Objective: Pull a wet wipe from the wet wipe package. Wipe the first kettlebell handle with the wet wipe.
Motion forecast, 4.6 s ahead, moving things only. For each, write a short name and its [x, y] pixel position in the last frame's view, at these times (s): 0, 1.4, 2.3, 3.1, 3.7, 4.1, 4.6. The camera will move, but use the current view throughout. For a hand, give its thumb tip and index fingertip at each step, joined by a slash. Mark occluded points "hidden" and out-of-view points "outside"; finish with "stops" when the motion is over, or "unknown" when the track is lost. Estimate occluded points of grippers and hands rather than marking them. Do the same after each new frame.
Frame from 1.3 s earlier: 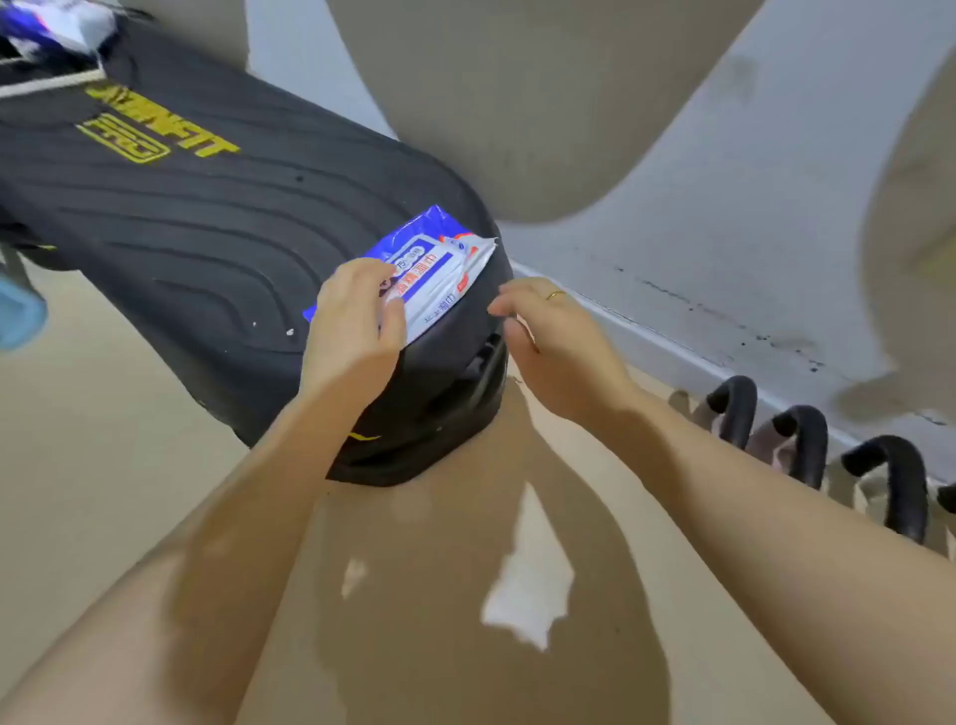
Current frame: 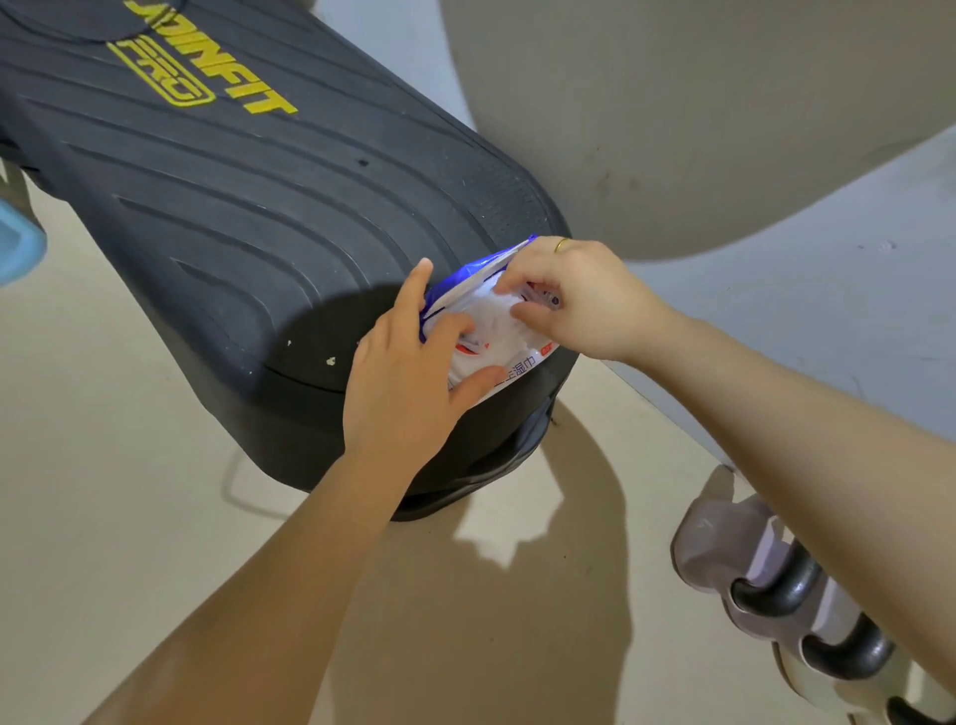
white wet wipe: hidden [676, 400] [852, 616] outside [809, 494] [770, 500] hidden
left hand: [492, 367]/[455, 336] [480, 371]/[475, 338] [837, 565]/[818, 573] [819, 549]/[797, 536] [828, 593]/[830, 579] [822, 590]/[809, 585] [819, 587]/[814, 587]
right hand: [516, 302]/[497, 284] [703, 345]/[656, 366] [925, 532]/[806, 540] outside [856, 548]/[815, 532] [816, 523]/[796, 516] [792, 544]/[782, 541]

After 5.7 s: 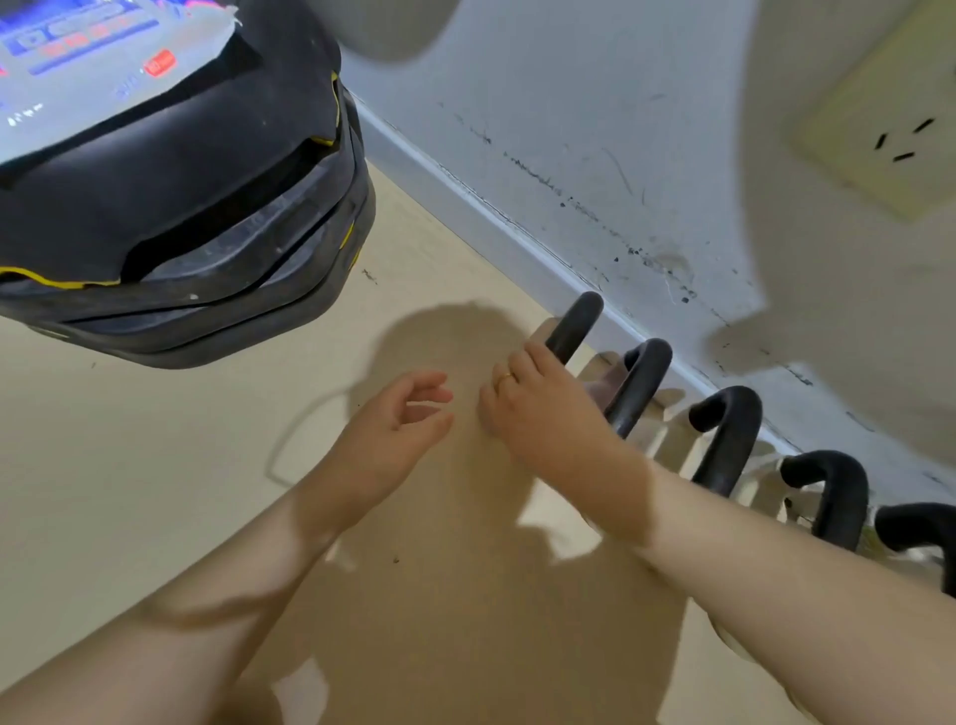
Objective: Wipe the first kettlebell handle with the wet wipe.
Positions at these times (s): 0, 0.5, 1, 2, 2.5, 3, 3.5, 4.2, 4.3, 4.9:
white wet wipe: hidden hidden [553, 321] [523, 352] [520, 358] [562, 306] [634, 352] [603, 357] [599, 365] [612, 375]
left hand: [452, 411]/[453, 371] [422, 390]/[453, 377] [483, 396]/[524, 356] [506, 392]/[528, 366] [528, 403]/[533, 374] [525, 405]/[531, 377] [640, 457]/[626, 428] [619, 448]/[599, 436] [620, 448]/[599, 438] [619, 447]/[606, 453]
right hand: [508, 397]/[506, 392] [486, 411]/[494, 402] [496, 361]/[556, 313] [535, 317]/[538, 347] [527, 324]/[552, 361] [566, 278]/[589, 313] [656, 369]/[636, 359] [642, 367]/[627, 368] [614, 399]/[592, 396] [631, 387]/[611, 345]

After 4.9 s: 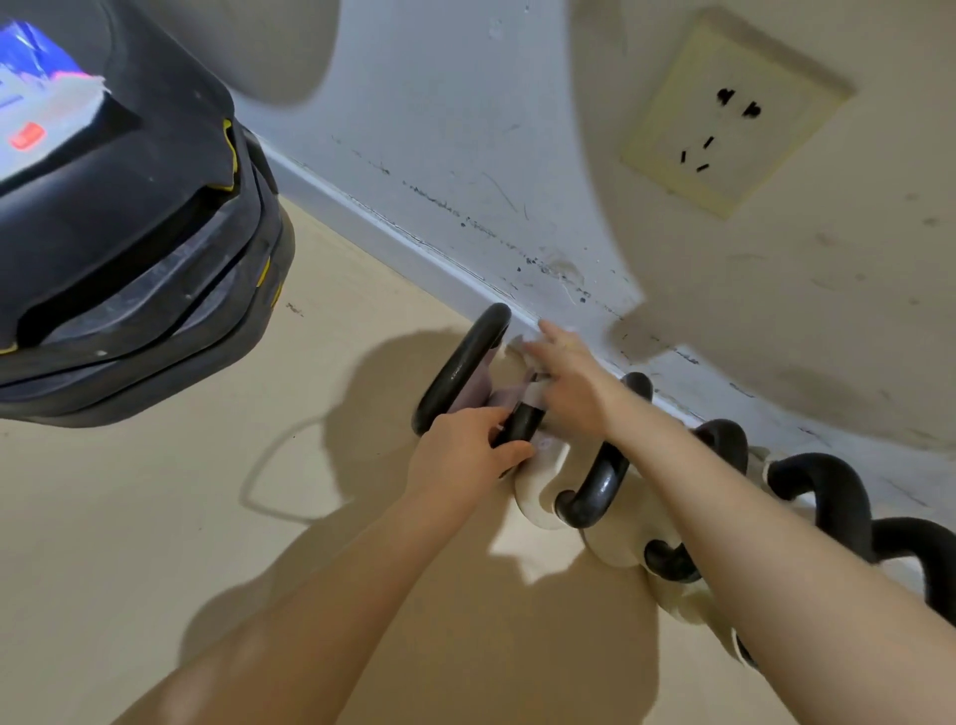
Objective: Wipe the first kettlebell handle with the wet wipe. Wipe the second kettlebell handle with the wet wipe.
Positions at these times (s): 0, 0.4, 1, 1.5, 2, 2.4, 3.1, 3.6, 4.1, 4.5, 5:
white wet wipe: [526, 377] [532, 374] [544, 369] [532, 399] [506, 412] [519, 415] [511, 441] [566, 487] [801, 409] [610, 423] [590, 406]
left hand: [529, 443]/[518, 451] [486, 447]/[506, 441] [452, 352]/[508, 384] [506, 368]/[554, 402] [473, 385]/[507, 393] [493, 387]/[524, 394] [500, 397]/[536, 406] [557, 431]/[568, 424] [603, 462]/[595, 433] [619, 487]/[600, 464] [614, 491]/[598, 466]
right hand: [542, 386]/[523, 349] [492, 406]/[501, 373] [503, 394]/[522, 345] [503, 381]/[521, 385] [471, 446]/[473, 429] [520, 401]/[517, 373] [507, 471]/[500, 456] [562, 435]/[554, 451] [784, 401]/[783, 404] [662, 453]/[607, 421] [629, 405]/[614, 405]

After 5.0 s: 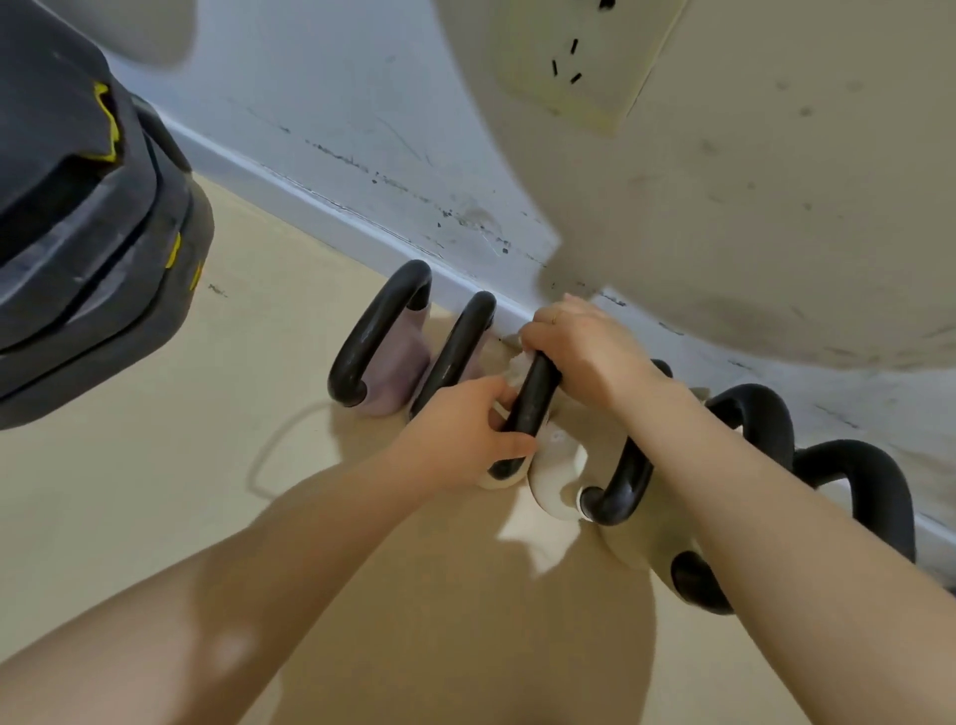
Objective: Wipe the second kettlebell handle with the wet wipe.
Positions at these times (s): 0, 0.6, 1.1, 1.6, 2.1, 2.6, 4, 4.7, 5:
white wet wipe: [520, 359] [522, 357] [523, 350] [547, 381] [542, 339] [554, 379] [507, 401] [500, 392] [510, 373]
left hand: [537, 440]/[523, 417] [537, 440]/[517, 440] [534, 440]/[514, 452] [535, 442]/[506, 451] [529, 443]/[511, 457] [487, 448]/[515, 404] [427, 386]/[455, 355] [491, 427]/[514, 437] [526, 445]/[518, 416]
right hand: [558, 354]/[544, 356] [564, 360]/[546, 365] [549, 357]/[531, 347] [544, 318]/[528, 346] [566, 333]/[550, 316] [491, 434]/[550, 381] [505, 449]/[522, 436] [505, 384]/[533, 415] [509, 372]/[524, 405]

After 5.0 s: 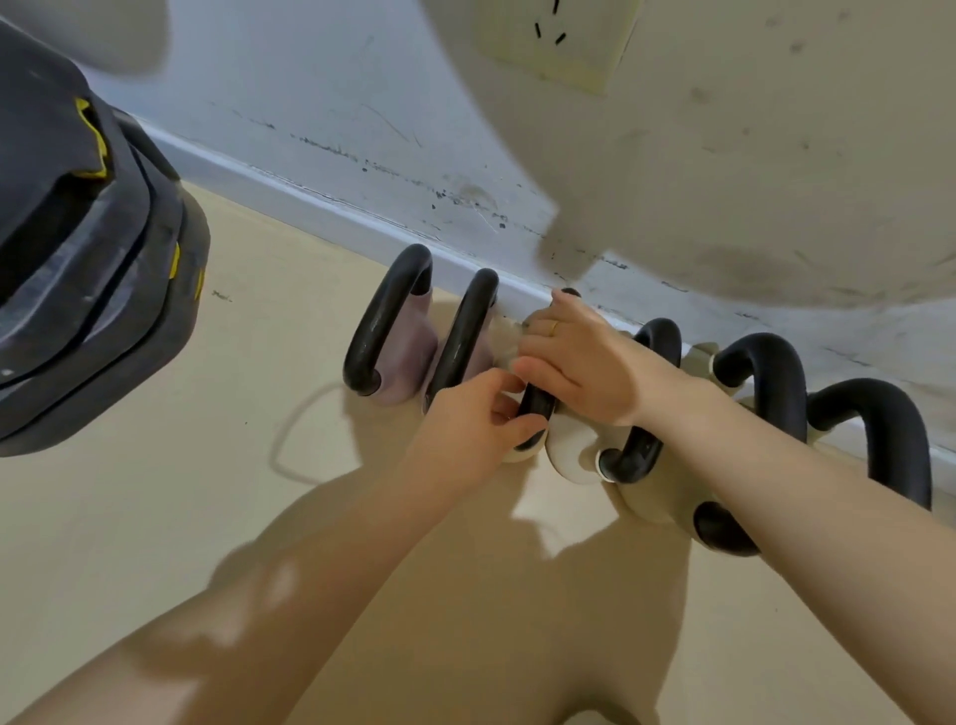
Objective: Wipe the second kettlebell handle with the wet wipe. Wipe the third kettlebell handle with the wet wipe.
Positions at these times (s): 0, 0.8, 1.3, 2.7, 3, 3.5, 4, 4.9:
white wet wipe: [520, 347] [533, 320] [517, 364] [668, 403] [657, 365] [642, 354] [611, 353] [613, 376]
left hand: [542, 416]/[531, 389] [539, 418]/[540, 411] [540, 416]/[537, 407] [660, 435]/[652, 400] [654, 440]/[655, 439] [645, 443]/[649, 444] [652, 444]/[652, 408] [650, 444]/[621, 406]
right hand: [518, 346]/[537, 377] [582, 269]/[544, 301] [585, 334]/[533, 346] [684, 391]/[676, 381] [657, 357]/[655, 340] [646, 352]/[655, 326] [635, 330]/[624, 348] [625, 384]/[649, 415]

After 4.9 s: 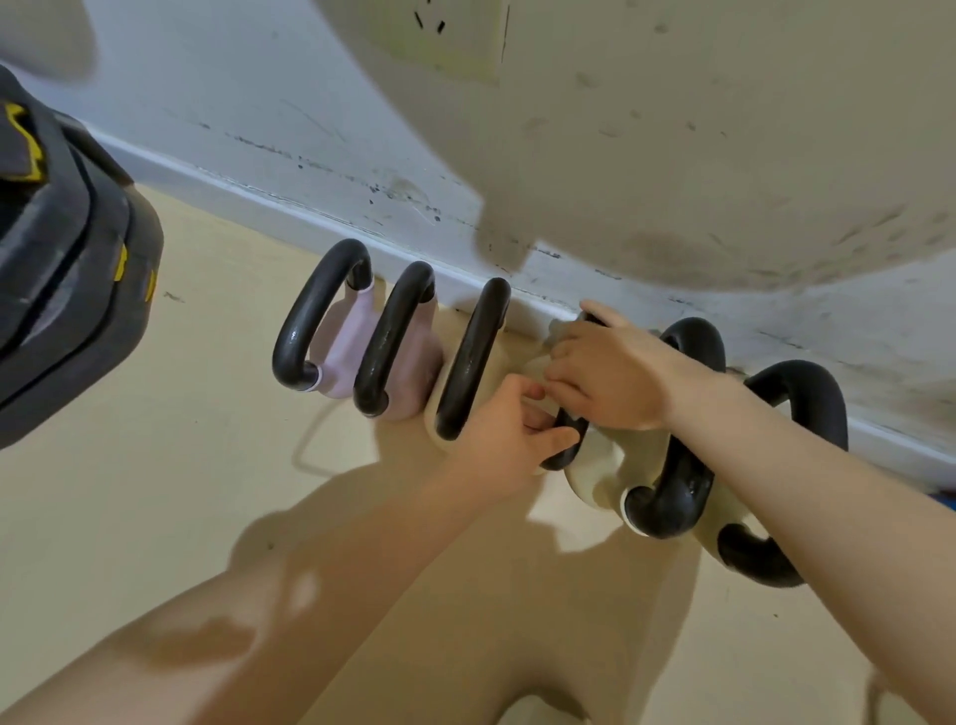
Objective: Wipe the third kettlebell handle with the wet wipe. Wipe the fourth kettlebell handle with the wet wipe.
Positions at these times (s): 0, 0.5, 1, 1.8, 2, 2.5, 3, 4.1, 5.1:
white wet wipe: [541, 363] [536, 387] [545, 368] [558, 340] [563, 327] [557, 359] [550, 421] [677, 441] [707, 372]
left hand: [575, 430]/[548, 393] [513, 366]/[562, 388] [489, 365]/[530, 386] [577, 442]/[560, 437] [574, 439]/[569, 431] [575, 439]/[565, 454] [538, 435]/[531, 400] [582, 430]/[603, 422] [722, 460]/[707, 438]
right hand: [551, 371]/[578, 401] [540, 430]/[557, 433] [535, 460]/[538, 445] [550, 357]/[559, 381] [583, 314]/[565, 334] [577, 332]/[560, 352] [554, 404]/[543, 422] [737, 428]/[670, 399] [721, 363]/[699, 343]

